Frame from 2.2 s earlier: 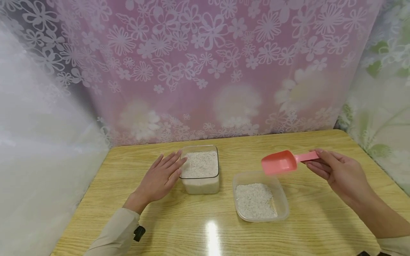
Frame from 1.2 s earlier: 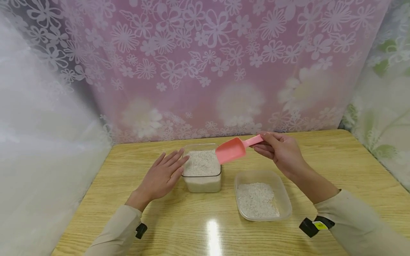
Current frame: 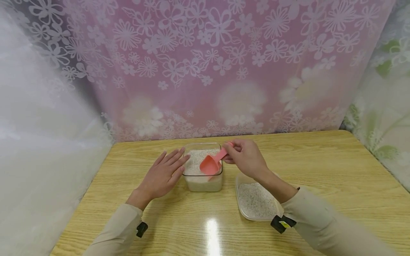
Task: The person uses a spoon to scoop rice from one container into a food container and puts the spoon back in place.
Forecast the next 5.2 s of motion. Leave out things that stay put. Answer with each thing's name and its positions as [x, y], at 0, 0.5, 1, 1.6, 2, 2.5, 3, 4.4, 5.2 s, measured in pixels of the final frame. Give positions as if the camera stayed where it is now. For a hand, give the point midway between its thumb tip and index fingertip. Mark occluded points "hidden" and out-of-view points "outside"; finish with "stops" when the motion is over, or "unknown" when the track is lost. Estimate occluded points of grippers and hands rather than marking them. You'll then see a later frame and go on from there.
pink plastic scoop: [213, 163] [212, 164] [208, 164] [209, 164] [214, 160] [221, 155] [238, 153] [303, 183] [305, 185]
right hand: [227, 148] [232, 150] [227, 152] [231, 152] [239, 150] [246, 146] [266, 145] [334, 173] [339, 173]

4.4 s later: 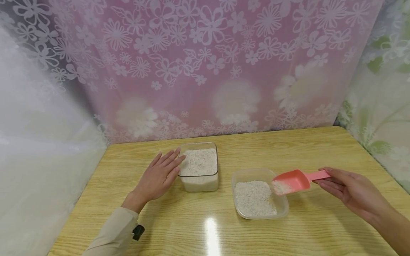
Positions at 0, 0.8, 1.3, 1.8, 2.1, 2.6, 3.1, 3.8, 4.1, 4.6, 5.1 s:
pink plastic scoop: [298, 181] [301, 183] [301, 182] [301, 181] [302, 182] [301, 188] [297, 185] [276, 163] [263, 154] [241, 147] [223, 149]
right hand: [328, 170] [333, 170] [334, 167] [333, 165] [332, 165] [330, 168] [326, 167] [309, 151] [294, 141] [268, 132] [247, 134]

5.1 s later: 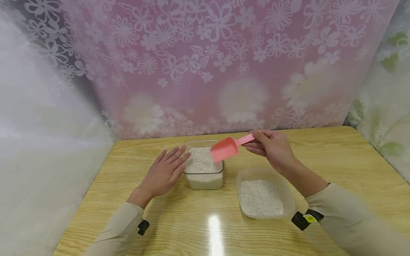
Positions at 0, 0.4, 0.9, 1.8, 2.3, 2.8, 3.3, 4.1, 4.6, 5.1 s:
pink plastic scoop: [229, 148] [216, 153] [209, 161] [204, 162] [206, 161] [213, 156] [220, 154] [245, 155] [268, 163] [280, 171]
right hand: [253, 133] [239, 137] [229, 146] [226, 149] [230, 149] [239, 147] [248, 145] [274, 147] [297, 157] [310, 164]

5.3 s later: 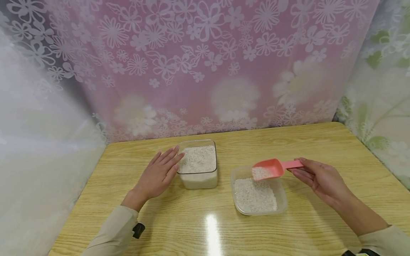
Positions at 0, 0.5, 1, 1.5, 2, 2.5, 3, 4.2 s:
pink plastic scoop: [274, 168] [278, 168] [282, 167] [286, 166] [288, 166] [289, 167] [288, 170] [266, 147]
right hand: [302, 160] [306, 159] [311, 156] [315, 155] [318, 153] [318, 153] [316, 155] [296, 137]

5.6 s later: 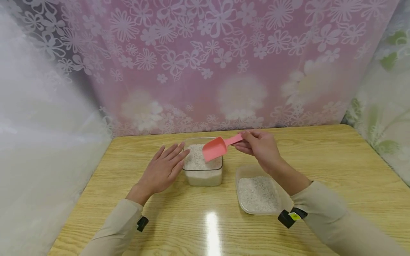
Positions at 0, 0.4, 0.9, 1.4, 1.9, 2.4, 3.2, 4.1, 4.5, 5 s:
pink plastic scoop: [219, 147] [213, 152] [207, 157] [203, 159] [204, 158] [207, 156] [223, 147] [264, 156] [271, 168] [271, 181]
right hand: [243, 132] [235, 136] [227, 142] [222, 144] [226, 144] [232, 144] [249, 138] [292, 148] [300, 159] [297, 167]

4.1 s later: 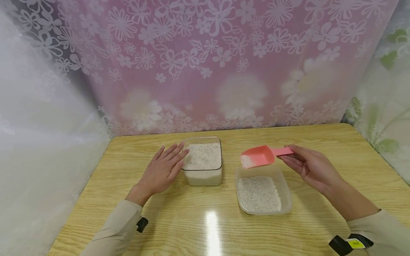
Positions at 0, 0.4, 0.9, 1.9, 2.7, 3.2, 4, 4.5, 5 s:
pink plastic scoop: [263, 156] [271, 168] [271, 181] [277, 184] [283, 180] [285, 175] [254, 145] [223, 149] [210, 154]
right hand: [292, 147] [300, 159] [297, 167] [303, 169] [308, 164] [310, 160] [285, 132] [248, 134] [232, 138]

